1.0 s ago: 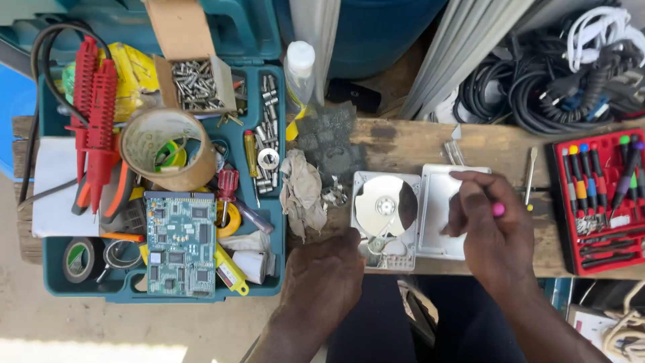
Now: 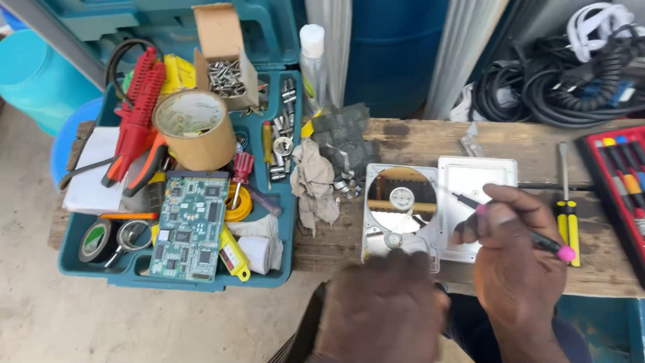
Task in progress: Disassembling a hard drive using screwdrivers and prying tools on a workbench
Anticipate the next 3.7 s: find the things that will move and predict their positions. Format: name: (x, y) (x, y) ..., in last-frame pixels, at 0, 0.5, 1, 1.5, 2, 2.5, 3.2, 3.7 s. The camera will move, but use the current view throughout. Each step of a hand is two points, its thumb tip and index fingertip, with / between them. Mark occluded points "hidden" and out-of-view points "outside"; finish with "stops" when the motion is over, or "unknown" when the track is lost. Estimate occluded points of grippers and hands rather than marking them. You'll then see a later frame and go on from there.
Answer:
open hard drive: (401, 217) (401, 217) (401, 217) (402, 216) (416, 217) (416, 212) (405, 206) (403, 203)
black precision screwdriver with pink cap: (519, 231) (512, 227) (481, 241) (478, 228) (496, 222) (502, 219) (497, 209) (515, 201)
silver hard drive cover: (477, 207) (477, 207) (477, 207) (477, 207) (484, 194) stops
left hand: (425, 292)/(410, 263) (377, 244)/(381, 222) (361, 262)/(369, 237) (381, 229)/(366, 206) (400, 211)/(375, 209) (391, 197)/(394, 198) (360, 150)/(368, 154) (335, 152)/(349, 138)
right hand: (493, 209)/(489, 198) (485, 207)/(479, 189) (457, 235)/(447, 218) (443, 232)/(452, 204) (453, 230)/(475, 193) (454, 226)/(483, 190) (450, 215)/(483, 179) (458, 203)/(491, 165)

